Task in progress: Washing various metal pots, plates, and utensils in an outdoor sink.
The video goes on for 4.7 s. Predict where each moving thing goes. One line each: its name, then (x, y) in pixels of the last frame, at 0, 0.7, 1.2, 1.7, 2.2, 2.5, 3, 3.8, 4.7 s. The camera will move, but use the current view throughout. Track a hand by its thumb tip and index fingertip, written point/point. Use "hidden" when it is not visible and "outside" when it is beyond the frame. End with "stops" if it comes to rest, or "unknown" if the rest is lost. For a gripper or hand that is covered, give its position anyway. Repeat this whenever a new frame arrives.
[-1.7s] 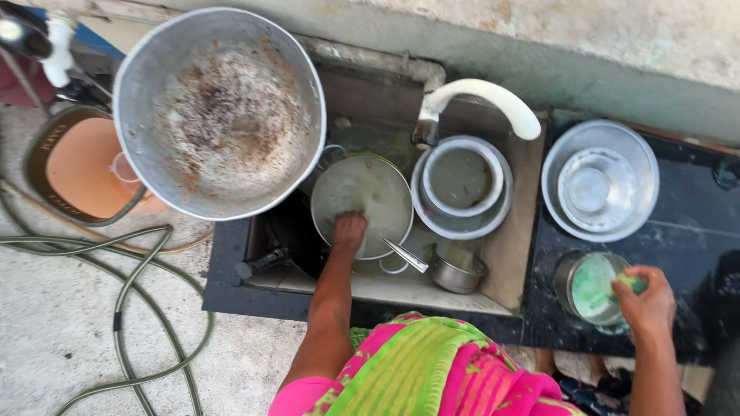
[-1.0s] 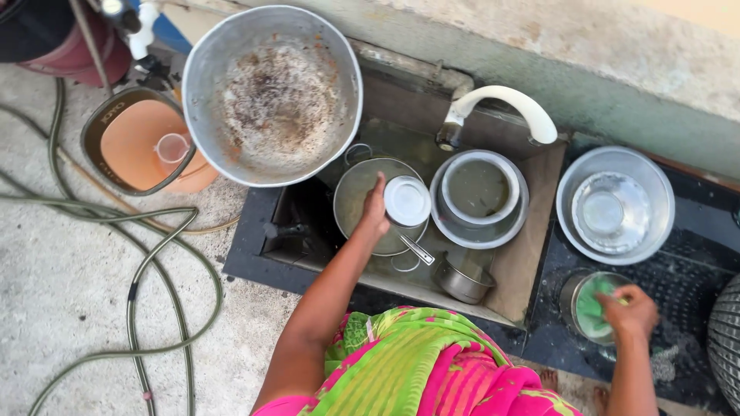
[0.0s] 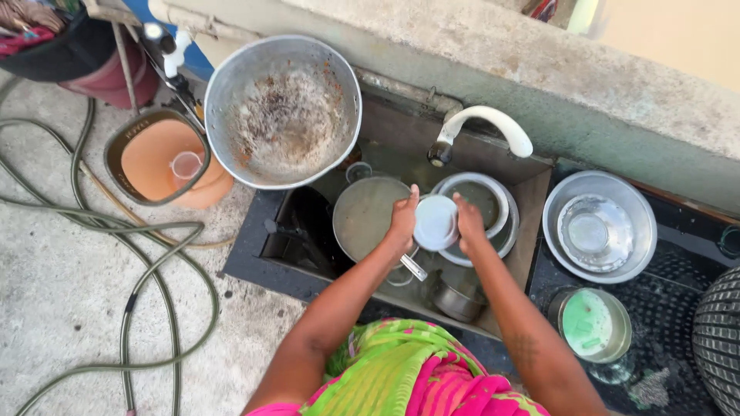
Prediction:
small steel bowl: (436, 222) (464, 227) (465, 220) (496, 241) (574, 237) (573, 228) (616, 238) (630, 233) (630, 233)
yellow-green scrub sponge: hidden hidden hidden (483, 256) (575, 227) (541, 253) (610, 255) (587, 320) (547, 269)
long steel serving spoon: (406, 261) (406, 261) (406, 261) (406, 261) (406, 261) (406, 261) (407, 264) (378, 234) (484, 239)
left hand: (411, 191)/(419, 208) (441, 208)/(453, 203) (442, 209)/(448, 199) (501, 209)/(514, 213) (578, 244)/(568, 227) (545, 217)/(549, 223) (418, 239)/(417, 233) (381, 242)/(367, 212) (479, 241)/(479, 242)
right hand: (453, 198)/(450, 204) (450, 248)/(448, 226) (449, 241)/(451, 216) (496, 253)/(497, 233) (557, 220)/(550, 228) (554, 233)/(572, 225) (622, 243)/(622, 257) (589, 314)/(593, 306) (555, 198)/(548, 204)

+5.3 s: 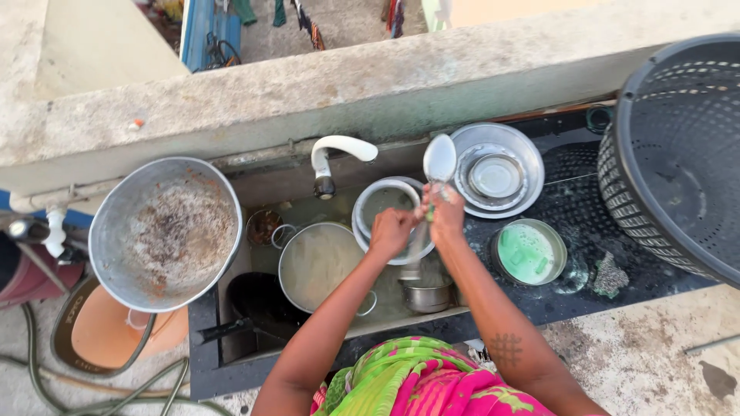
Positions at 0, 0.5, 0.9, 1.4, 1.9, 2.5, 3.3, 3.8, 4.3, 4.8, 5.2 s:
yellow-green scrub sponge: (430, 211) (452, 265) (466, 243) (521, 233) (582, 242) (567, 256) (543, 251) stops
long steel serving spoon: (428, 206) (460, 176) (495, 189) (510, 174) (491, 174) stops
aluminium kadai with two ring handles: (324, 267) (324, 267) (324, 267) (324, 267) (324, 267) (325, 263) (320, 275) (306, 257) (328, 248) (386, 200) (386, 197)
small steel pot with handle stub: (427, 291) (427, 291) (427, 291) (427, 291) (427, 291) (427, 291) (421, 292) (349, 292) (318, 278) stops
left hand: (414, 208)/(411, 221) (469, 132)/(470, 131) (468, 171)/(441, 178) (399, 238)/(389, 216) (349, 268)/(343, 268) (326, 307)/(325, 301) (310, 254)/(322, 252) (305, 241)/(310, 238) (338, 231)/(340, 229) (391, 261)/(401, 248) (416, 297)/(421, 294)
right hand: (433, 186)/(426, 185) (449, 237)/(444, 239) (478, 217)/(469, 225) (511, 207)/(511, 210) (556, 224)/(553, 225) (550, 243)/(545, 242) (419, 295)/(420, 288) (362, 289)/(359, 288) (371, 259)/(377, 207) (449, 254)/(439, 241) (465, 300)/(459, 295)

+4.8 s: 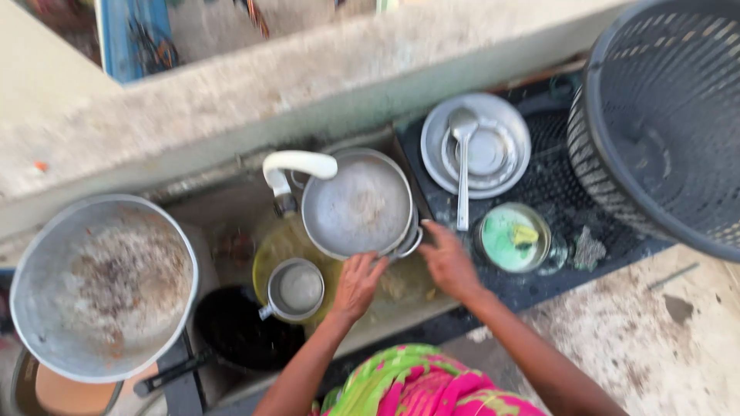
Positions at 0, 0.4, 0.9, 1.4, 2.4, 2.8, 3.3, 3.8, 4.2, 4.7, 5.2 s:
yellow-green scrub sponge: (524, 236) (524, 236) (524, 236) (524, 236) (524, 236) (524, 236) (514, 228) (502, 226) (518, 214) hidden hidden
aluminium kadai with two ring handles: (357, 205) (356, 200) (356, 200) (356, 200) (356, 200) (360, 202) (368, 207) (368, 208) (374, 215) (380, 220) (380, 222)
small steel pot with handle stub: (296, 289) (296, 289) (296, 289) (296, 289) (286, 287) (277, 277) stops
left hand: (372, 276)/(381, 260) (402, 295)/(407, 291) (432, 281)/(433, 278) (429, 285)/(427, 282) (329, 301)/(331, 287) (319, 251)/(315, 228) (364, 238)/(360, 229) (346, 199)/(351, 205) (331, 202)/(342, 212) (337, 200)/(353, 206) (332, 198)/(347, 198)
right hand: (432, 259)/(419, 247) (453, 300)/(447, 297) (451, 299)/(444, 295) (447, 298)/(440, 295) (449, 299)/(445, 299) (468, 294)/(461, 291) (513, 249)/(506, 221) (494, 238)/(495, 215) (506, 209)/(516, 215) (403, 174)/(402, 175) (418, 241)/(413, 217)

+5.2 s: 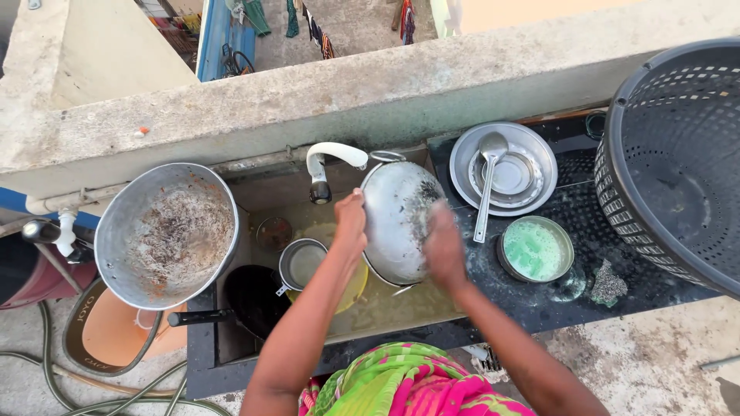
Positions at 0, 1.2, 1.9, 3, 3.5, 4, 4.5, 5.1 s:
yellow-green scrub sponge: hidden hidden hidden hidden (517, 230) (526, 239) (464, 219) (382, 249)
aluminium kadai with two ring handles: (402, 222) (389, 223) (408, 212) (380, 228) (393, 234) (382, 224) (385, 223) (396, 229)
left hand: (360, 188)/(374, 192) (322, 193)/(334, 211) (365, 190)/(361, 204) (289, 215)/(311, 216) (348, 257)/(350, 244) (347, 252)/(342, 233) (355, 257)/(350, 244) (360, 262)/(338, 232)
right hand: (430, 231)/(428, 209) (395, 173)/(403, 182) (370, 195)/(371, 186) (439, 177)/(435, 201) (509, 222)/(521, 237) (514, 252)/(522, 234) (455, 229)/(464, 215) (386, 243)/(386, 233)

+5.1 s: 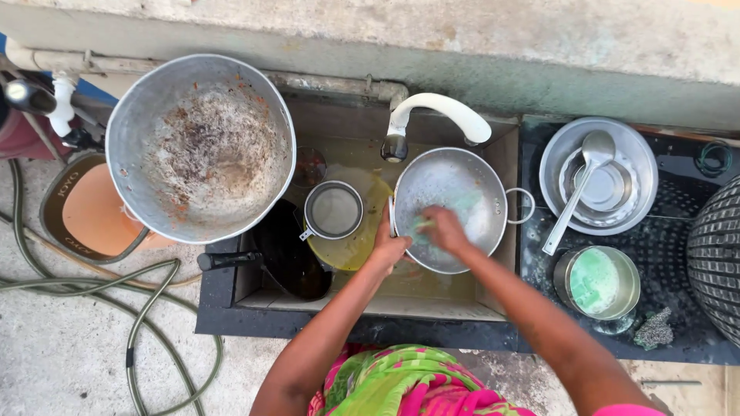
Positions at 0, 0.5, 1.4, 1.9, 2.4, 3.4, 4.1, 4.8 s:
yellow-green scrub sponge: (424, 224) (434, 191) (411, 175) (432, 201) (450, 225) (470, 230) (401, 254) (431, 192)
aluminium kadai with two ring handles: (450, 210) (445, 209) (456, 209) (426, 208) (418, 203) (434, 219) (430, 213) (454, 242)
left hand: (410, 241)/(390, 198) (404, 239)/(385, 195) (403, 244)/(401, 224) (386, 246)/(374, 210) (379, 238)/(371, 207) (384, 230)/(382, 195) (384, 235)/(379, 200) (407, 263)/(406, 236)
right hand: (433, 220)/(436, 210) (429, 199)/(428, 193) (417, 186)/(414, 173) (448, 193)/(449, 193) (447, 242)/(442, 232) (468, 262)/(454, 229) (409, 265)/(399, 247) (428, 206)/(418, 195)

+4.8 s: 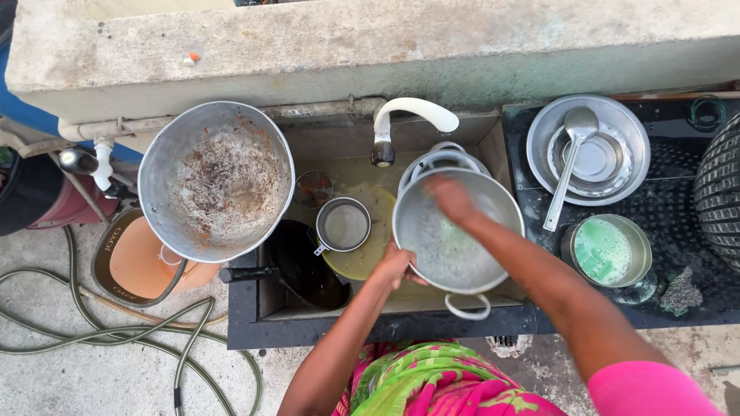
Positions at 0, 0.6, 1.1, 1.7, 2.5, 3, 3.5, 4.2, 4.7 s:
yellow-green scrub sponge: (428, 188) (415, 234) (487, 237) (594, 243) (508, 157) (490, 198) hidden hidden (501, 200)
aluminium kadai with two ring handles: (458, 231) (445, 219) (446, 226) (456, 188) (454, 190) (448, 200) (430, 203) (430, 199) (436, 204)
left hand: (415, 258)/(412, 234) (409, 251)/(398, 223) (408, 254)/(393, 220) (430, 228)/(410, 186) (500, 202)/(489, 197) (435, 240)/(435, 229) (397, 237)/(395, 236) (385, 228)/(391, 225) (395, 231)/(395, 233)
right hand: (427, 202)/(417, 194) (428, 238)/(421, 231) (429, 259)/(416, 249) (583, 259)/(589, 237) (511, 146)/(508, 163) (483, 186)/(485, 203) (411, 249)/(408, 242) (481, 239)/(478, 230) (496, 185)/(497, 197)

